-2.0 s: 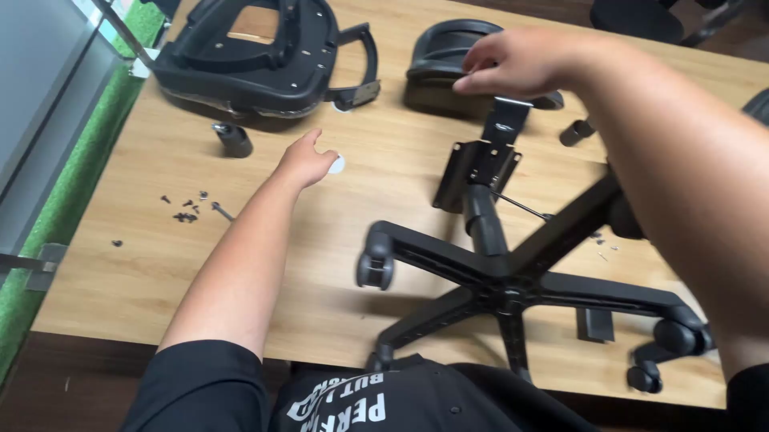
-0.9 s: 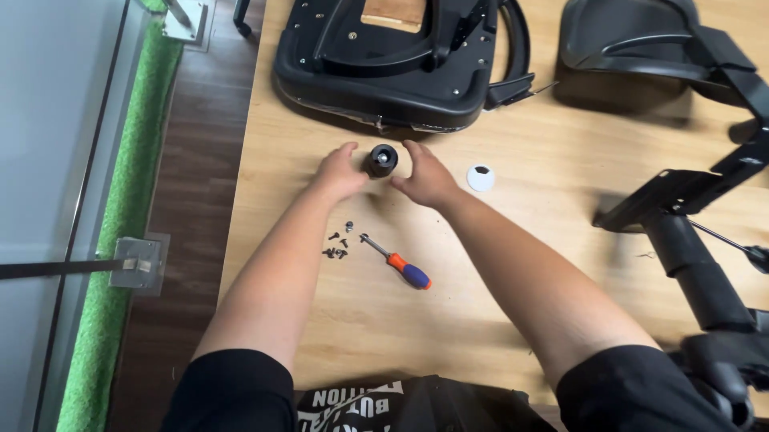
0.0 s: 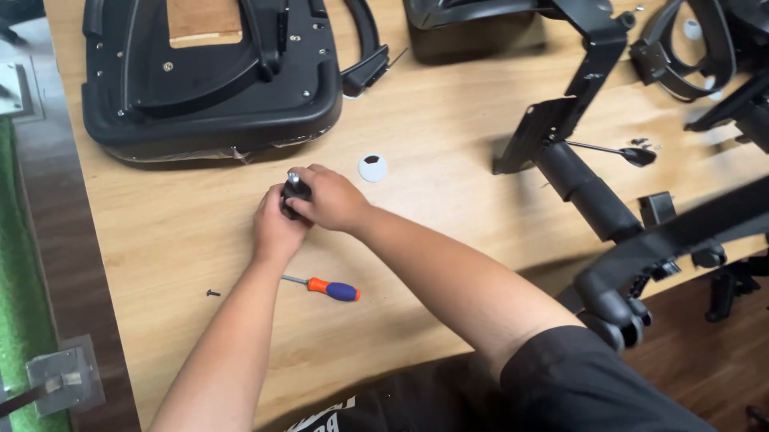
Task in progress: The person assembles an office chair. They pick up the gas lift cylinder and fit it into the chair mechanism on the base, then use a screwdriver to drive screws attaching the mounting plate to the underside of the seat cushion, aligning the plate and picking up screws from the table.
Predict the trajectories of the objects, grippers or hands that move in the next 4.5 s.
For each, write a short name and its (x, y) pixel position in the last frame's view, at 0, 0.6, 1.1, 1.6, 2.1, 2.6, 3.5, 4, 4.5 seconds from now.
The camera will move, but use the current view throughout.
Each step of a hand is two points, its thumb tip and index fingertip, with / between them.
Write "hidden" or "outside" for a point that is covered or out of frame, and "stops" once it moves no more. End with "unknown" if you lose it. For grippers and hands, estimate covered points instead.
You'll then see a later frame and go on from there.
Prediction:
black cylindrical knob: (293, 199) (479, 185) (755, 162) outside (719, 87) (638, 88) (614, 86) (619, 82) (627, 71)
long silver bolt: (293, 179) (592, 222) outside outside outside outside hidden hidden hidden
left hand: (316, 211)/(292, 190) (467, 182)/(447, 146) (661, 146)/(632, 73) (729, 89)/(682, 67) (650, 71)/(600, 67) (584, 88)/(551, 96) (577, 95)/(540, 106) (577, 91)/(548, 106) (573, 78)/(553, 99)
right hand: (293, 204)/(294, 177) (452, 153)/(454, 96) (672, 71)/(646, 63) (733, 52)/(702, 49) outside (585, 31)/(586, 19) (539, 36)/(531, 26) (524, 43)/(516, 50) (538, 42)/(520, 47)

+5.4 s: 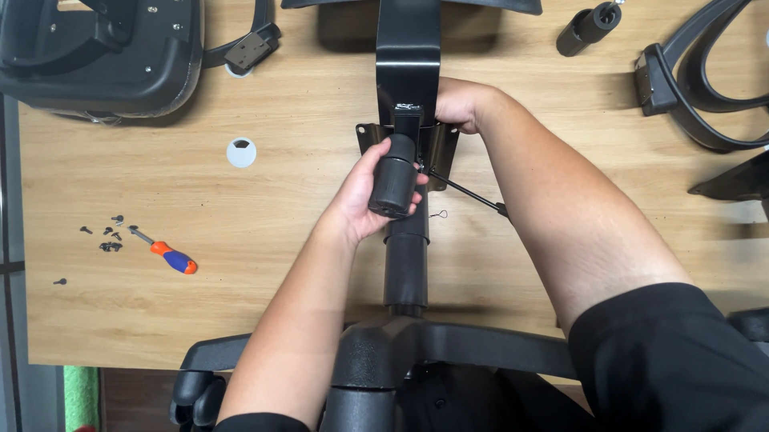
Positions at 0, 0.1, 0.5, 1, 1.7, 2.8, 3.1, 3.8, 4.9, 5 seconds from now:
black cylindrical knob: (394, 180) (393, 182) (395, 185) (397, 187) (403, 182) (406, 178) (403, 180) (407, 178) (411, 196) (410, 198)
left hand: (386, 137)/(415, 165) (384, 138)/(414, 165) (387, 150)/(416, 173) (382, 141)/(413, 174) (385, 142)/(423, 167) (392, 142)/(415, 155) (389, 148)/(416, 157) (388, 144)/(421, 162) (420, 169)/(398, 184) (416, 173)/(407, 183)
right hand: (389, 113)/(386, 112) (391, 113)/(388, 112) (394, 121)/(388, 115) (396, 125)/(388, 115) (392, 124)/(388, 119) (396, 129)/(396, 129) (398, 127)/(398, 129) (405, 128)/(406, 134) (405, 142)/(405, 144) (405, 141)/(405, 143)

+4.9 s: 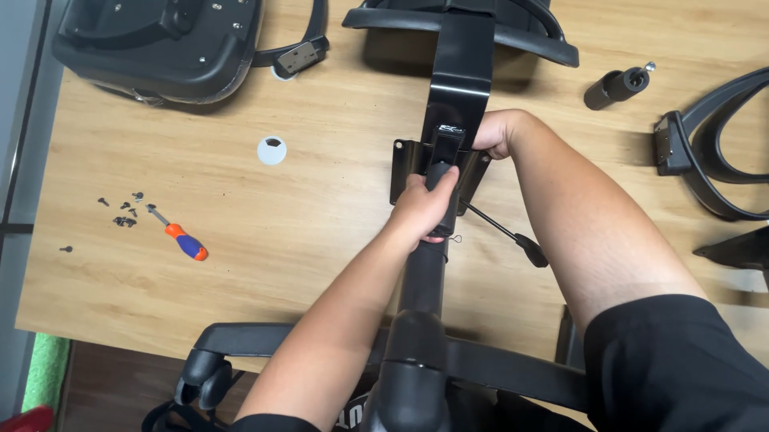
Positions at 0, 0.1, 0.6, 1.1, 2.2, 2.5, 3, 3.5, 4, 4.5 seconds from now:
left hand: (457, 172)/(430, 187) (453, 175)/(439, 186) (427, 160)/(458, 178) (427, 159)/(454, 178) (434, 155)/(456, 176) stops
right hand: (440, 150)/(438, 153) (440, 148)/(439, 152) (441, 143)/(436, 143) (440, 134)/(438, 142) (440, 145)/(444, 149) (441, 148)/(446, 150) (444, 142)/(444, 147) (441, 147)/(446, 150) (440, 144)/(439, 148) (442, 140)/(442, 146)

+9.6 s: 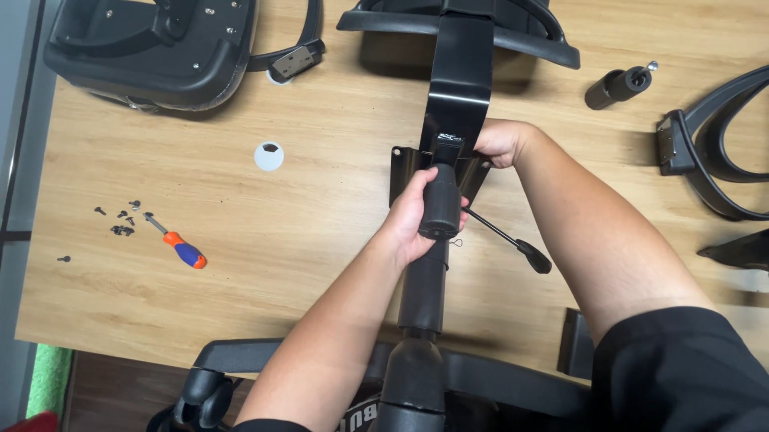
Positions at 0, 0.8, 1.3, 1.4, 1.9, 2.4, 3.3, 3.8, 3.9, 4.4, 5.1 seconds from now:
black cylindrical knob: (441, 203) (443, 200) (446, 199) (441, 201) (432, 202) (483, 176) stops
orange and blue screwdriver: (175, 241) (175, 241) (175, 241) (175, 241) (175, 241) (175, 241) (212, 228) (240, 217) (238, 214) (253, 217) (229, 214)
small black screw: (148, 216) (148, 216) (148, 216) (148, 216) (148, 216) (148, 216) (148, 216) (148, 216) (148, 216) (148, 216) (188, 174)
left hand: (432, 167)/(458, 190) (451, 155)/(461, 186) (452, 153)/(462, 183) (444, 157)/(457, 186) (421, 169)/(442, 185) (359, 183)/(347, 167) (188, 196)/(189, 191) (202, 190)/(205, 182) (201, 191)/(204, 182) (209, 195)/(215, 178) (203, 168)/(209, 160)
right hand: (446, 149)/(440, 149) (447, 153)/(448, 152) (445, 152)/(441, 150) (444, 151)/(436, 145) (465, 136)/(457, 140) (435, 184)/(443, 179) (218, 236)/(233, 222) (240, 227)/(252, 219) (236, 222)/(252, 217) (250, 224)/(265, 218) (229, 223)/(246, 217)

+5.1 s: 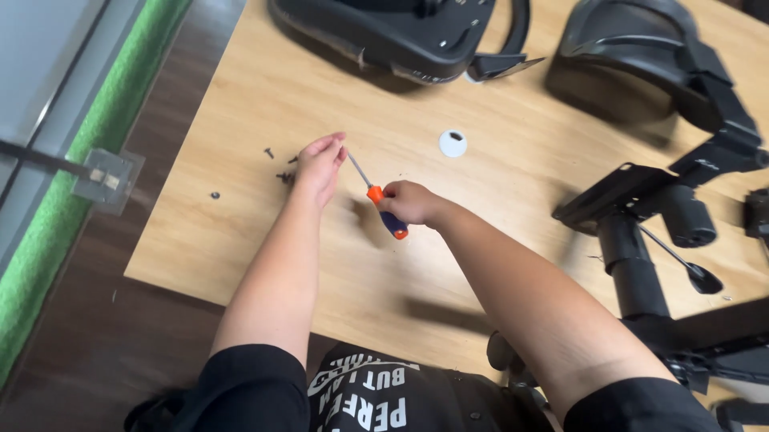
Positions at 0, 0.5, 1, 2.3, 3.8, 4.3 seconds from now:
orange and blue screwdriver: (377, 197) (555, 154) outside (713, 313) (699, 309) (695, 307)
small black screw: (342, 144) (522, 79) outside outside (734, 275) (742, 276)
left hand: (339, 142)/(344, 137) (482, 40)/(489, 35) (738, 38)/(747, 37) (684, 232)/(678, 232) (642, 240)/(631, 240) (643, 241)/(632, 243)
right hand: (380, 206)/(383, 205) (543, 159)/(539, 175) outside (702, 317)/(695, 320) (688, 316)/(689, 315) (685, 317)/(687, 315)

